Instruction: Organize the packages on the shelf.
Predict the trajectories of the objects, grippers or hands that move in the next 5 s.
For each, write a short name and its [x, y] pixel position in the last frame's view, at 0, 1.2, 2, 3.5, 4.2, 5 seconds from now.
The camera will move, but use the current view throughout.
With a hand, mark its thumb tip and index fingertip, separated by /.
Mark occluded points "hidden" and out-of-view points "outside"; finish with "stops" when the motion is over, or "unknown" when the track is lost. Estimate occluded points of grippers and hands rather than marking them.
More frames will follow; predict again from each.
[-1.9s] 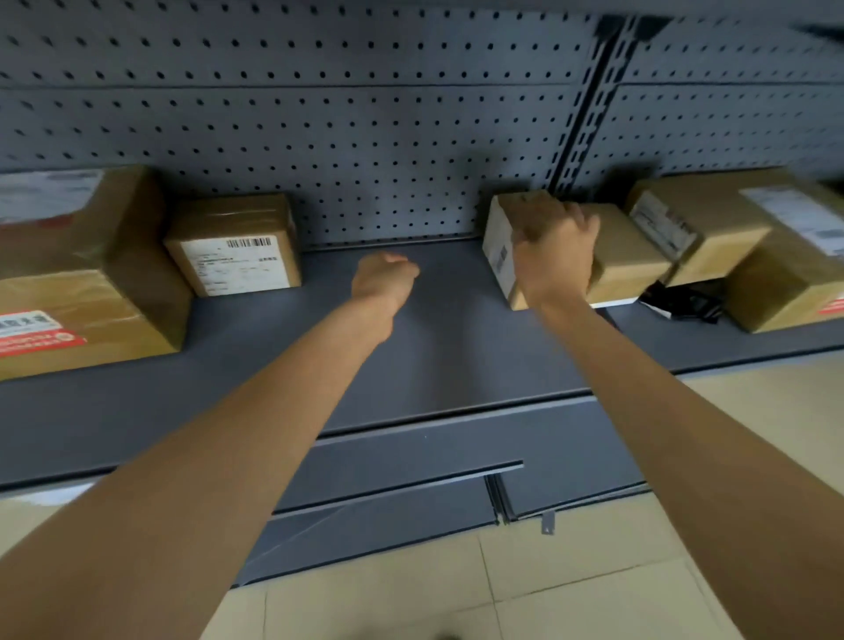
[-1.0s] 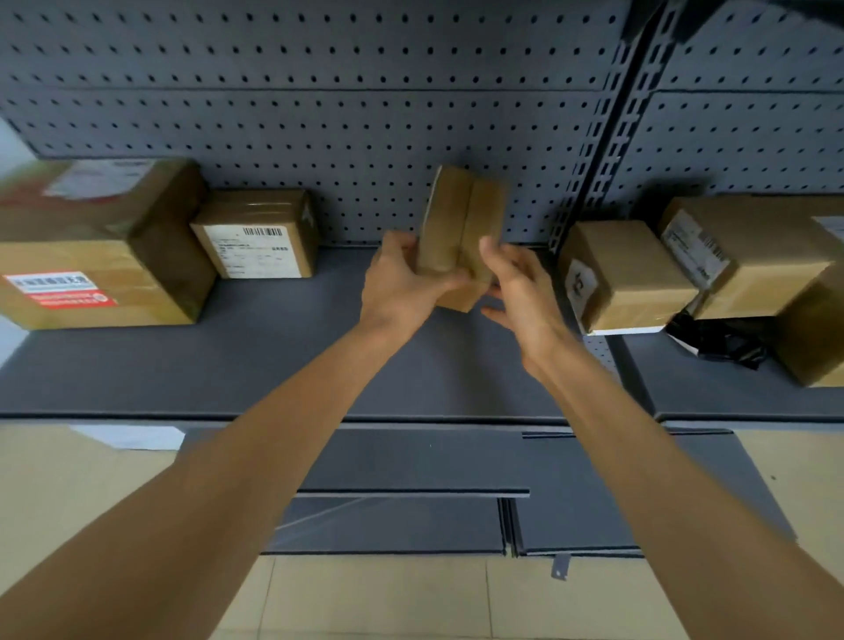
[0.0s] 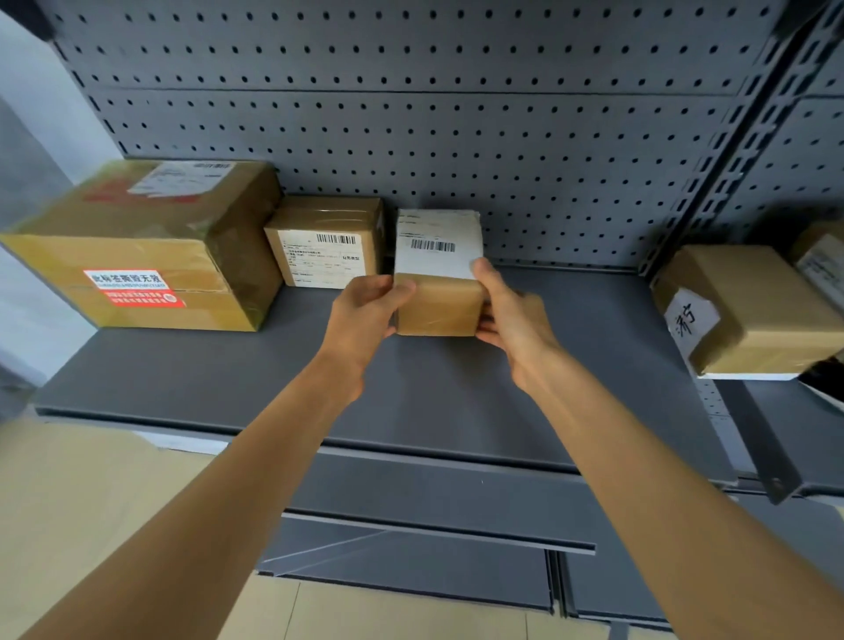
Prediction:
small cardboard box with white top label: [438, 271] [410, 260] stops
small cardboard box with large white label and side sticker: [745, 311] [744, 309] [676, 306] [521, 253] [504, 264] [489, 264]
small cardboard box with label on its side: [823, 261] [823, 261] [823, 261] [823, 261] [823, 261] outside
left hand: [410, 281]/[399, 279] [705, 340]/[694, 311] [676, 287]/[665, 252] [516, 264]/[499, 233] [517, 252]/[520, 227] outside/[838, 291]
right hand: [469, 260]/[468, 294] [780, 329]/[797, 308] [790, 242]/[735, 273] [556, 254]/[547, 266] [632, 247]/[629, 252] outside

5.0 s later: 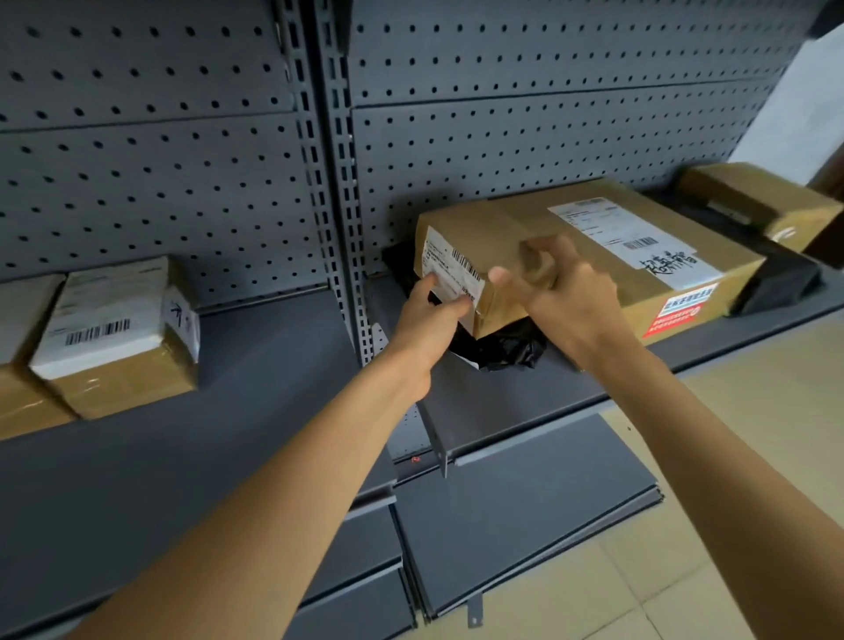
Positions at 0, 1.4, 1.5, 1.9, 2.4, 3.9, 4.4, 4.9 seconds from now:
small cardboard box with label on its side: [477, 264] [282, 278] [268, 271] [243, 288] [249, 294] stops
black mailer bag with torn white label: [491, 343] [491, 343] [491, 343] [491, 343] [491, 343] [450, 248] [410, 318] [383, 324]
left hand: [470, 295]/[445, 267] [218, 318]/[188, 257] [202, 300]/[174, 253] [151, 305]/[166, 327] [221, 302]/[213, 266] [435, 278]/[419, 275] [382, 307]/[363, 290] [352, 333]/[356, 335]
right hand: [486, 265]/[518, 246] [321, 294]/[330, 265] [306, 291]/[316, 258] [298, 308]/[297, 296] [384, 288]/[399, 250] [483, 253]/[492, 240] [440, 309]/[445, 317] [420, 308]/[425, 330]

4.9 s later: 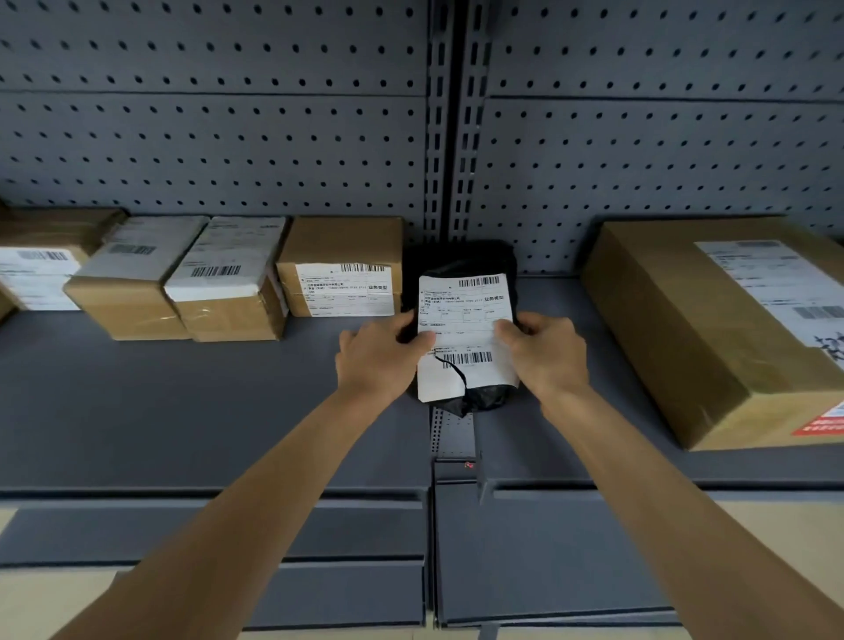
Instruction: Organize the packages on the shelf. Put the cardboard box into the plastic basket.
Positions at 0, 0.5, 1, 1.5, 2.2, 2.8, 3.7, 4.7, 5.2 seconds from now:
large flat cardboard box with handwritten label and red sticker: [732, 323] [732, 323] [691, 320] [638, 284] [824, 405] hidden hidden hidden hidden
left hand: [428, 327]/[432, 329] [612, 300]/[605, 298] [684, 300]/[663, 325] [722, 336]/[660, 296] outside/[825, 389] unknown
right hand: [504, 319]/[502, 343] [709, 268]/[717, 264] outside outside outside unknown

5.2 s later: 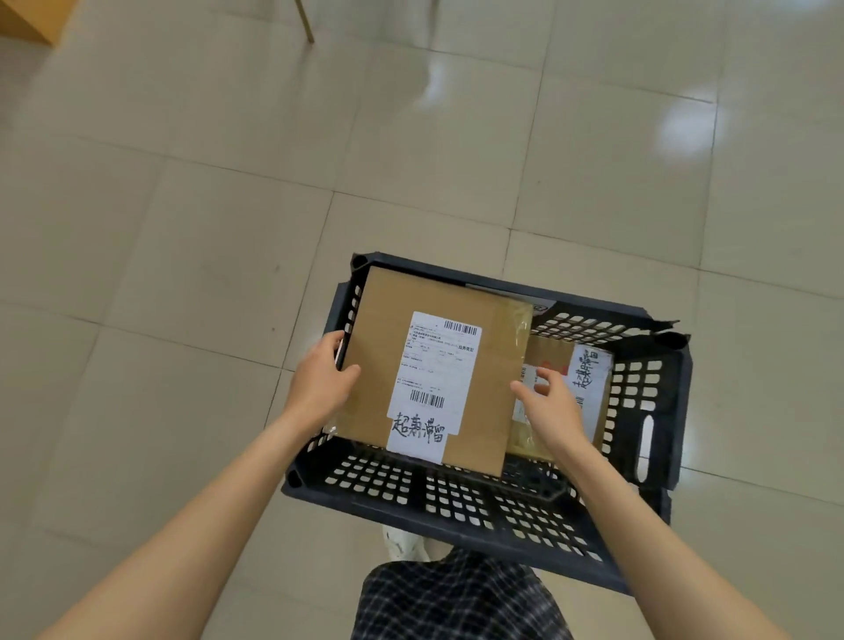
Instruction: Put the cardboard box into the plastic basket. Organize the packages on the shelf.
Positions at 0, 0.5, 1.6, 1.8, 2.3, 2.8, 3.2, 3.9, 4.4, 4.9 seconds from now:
large flat cardboard box with handwritten label and red sticker: [433, 371] [395, 451] hidden hidden hidden hidden hidden hidden hidden hidden
left hand: [356, 362]/[341, 327] outside unknown
right hand: [513, 378]/[536, 362] [171, 131]/outside unknown

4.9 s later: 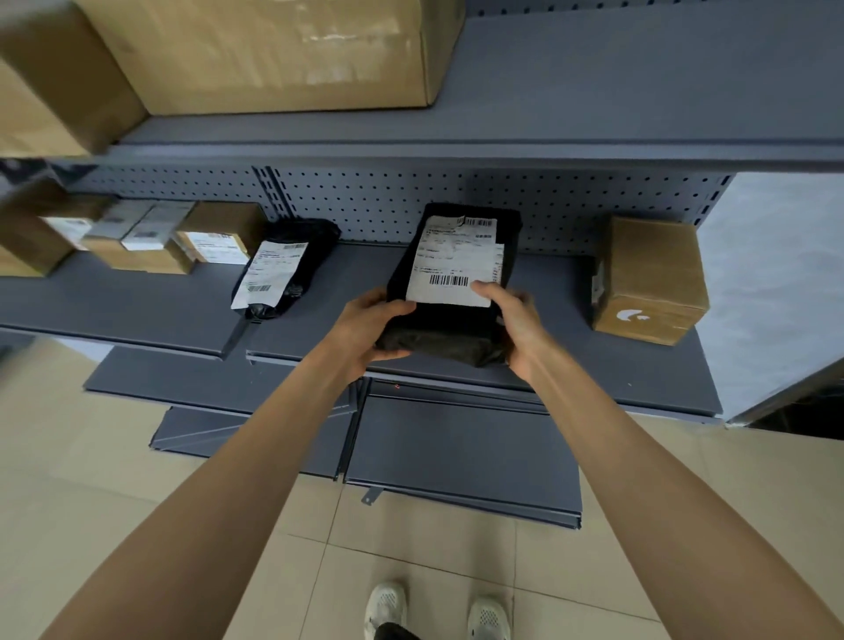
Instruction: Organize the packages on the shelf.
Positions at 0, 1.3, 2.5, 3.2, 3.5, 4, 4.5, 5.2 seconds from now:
boxy black plastic-wrapped package: [455, 280] [344, 270] [336, 266] stops
small cardboard box with white torn patch: [649, 280] [649, 280] [631, 252] [565, 248] [545, 239] [516, 276] [432, 259] [412, 256]
left hand: [415, 307]/[413, 302] [361, 248]/[346, 224] [631, 318]/[631, 200] [545, 246]/[521, 258] [515, 245]/[506, 260] [476, 272]/[450, 278] [406, 260]/[400, 257] [385, 258]/[369, 241]
right hand: [471, 286]/[489, 295] [423, 262]/[445, 252] [671, 244]/[710, 209] [604, 276]/[607, 299] [597, 271]/[581, 281] [533, 295]/[531, 297] [452, 267]/[452, 272] [430, 252]/[429, 258]

